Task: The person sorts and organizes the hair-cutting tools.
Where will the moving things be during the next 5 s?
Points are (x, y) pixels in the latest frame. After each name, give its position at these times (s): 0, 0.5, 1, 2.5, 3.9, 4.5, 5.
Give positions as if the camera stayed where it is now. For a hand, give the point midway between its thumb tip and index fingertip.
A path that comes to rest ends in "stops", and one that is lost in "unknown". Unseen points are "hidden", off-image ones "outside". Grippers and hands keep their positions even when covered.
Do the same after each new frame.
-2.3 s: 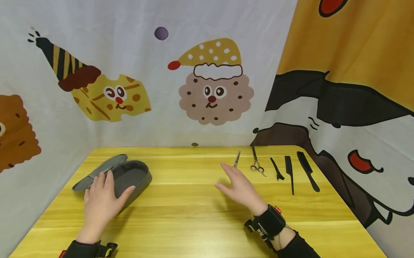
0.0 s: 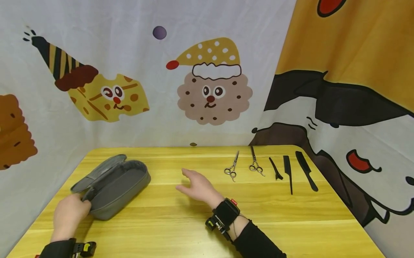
gray zippered case: (115, 186) (124, 187) (140, 184) (193, 190) (203, 190) (206, 190) (207, 189)
left hand: (82, 207) (90, 203) (108, 196) (167, 188) (179, 188) (183, 187) (183, 188)
right hand: (179, 178) (172, 176) (175, 172) (224, 193) (232, 194) (235, 195) (235, 185)

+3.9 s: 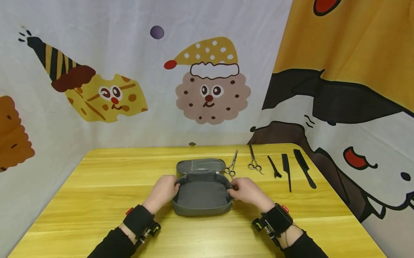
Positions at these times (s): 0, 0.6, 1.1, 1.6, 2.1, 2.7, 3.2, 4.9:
right hand: (231, 193) (234, 193) (234, 184) (239, 170) (241, 164) (239, 162) (237, 161) (235, 160)

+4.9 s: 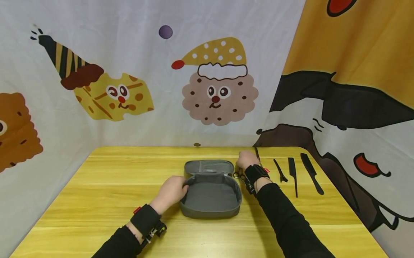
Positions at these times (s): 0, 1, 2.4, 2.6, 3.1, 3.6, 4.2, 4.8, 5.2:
silver hair-cutting scissors: (237, 169) (238, 162) (248, 157) (249, 156) (242, 151) (232, 149) (222, 151) (216, 153) (214, 153)
right hand: (240, 162) (241, 166) (251, 155) (251, 150) (247, 146) (236, 145) (226, 147) (222, 147) (220, 148)

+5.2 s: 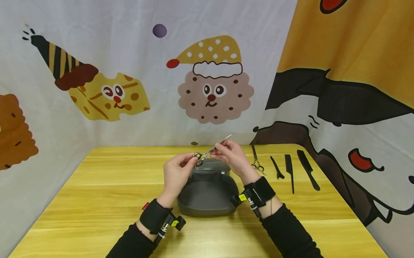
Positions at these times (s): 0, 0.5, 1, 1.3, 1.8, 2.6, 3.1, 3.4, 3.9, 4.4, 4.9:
silver hair-cutting scissors: (210, 151) (201, 149) (195, 151) (192, 154) (191, 155) (190, 158) (188, 159) (187, 157) (179, 158) (175, 157) (172, 160)
left hand: (198, 157) (189, 155) (182, 157) (179, 159) (177, 160) (177, 164) (175, 164) (174, 163) (165, 161) (159, 160) (156, 160)
right hand: (216, 146) (220, 146) (228, 148) (231, 151) (233, 157) (229, 163) (228, 163) (229, 159) (230, 154) stops

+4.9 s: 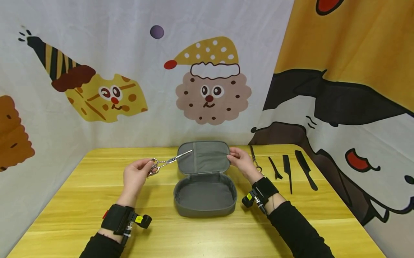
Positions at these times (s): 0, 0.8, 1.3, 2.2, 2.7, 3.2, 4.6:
silver hair-cutting scissors: (170, 161) (172, 161) (176, 159) (180, 157) (183, 156) (186, 155) (191, 154)
left hand: (153, 161) (156, 159) (160, 157) (168, 156) (170, 154) (173, 153) (179, 153)

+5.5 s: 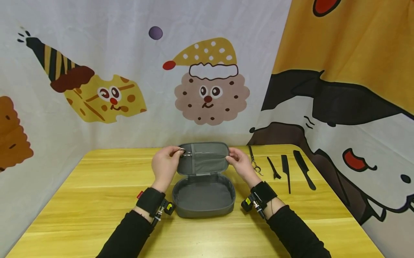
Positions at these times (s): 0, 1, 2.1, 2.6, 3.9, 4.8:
left hand: (182, 150) (184, 150) (181, 148) (176, 150) (177, 159) (178, 163)

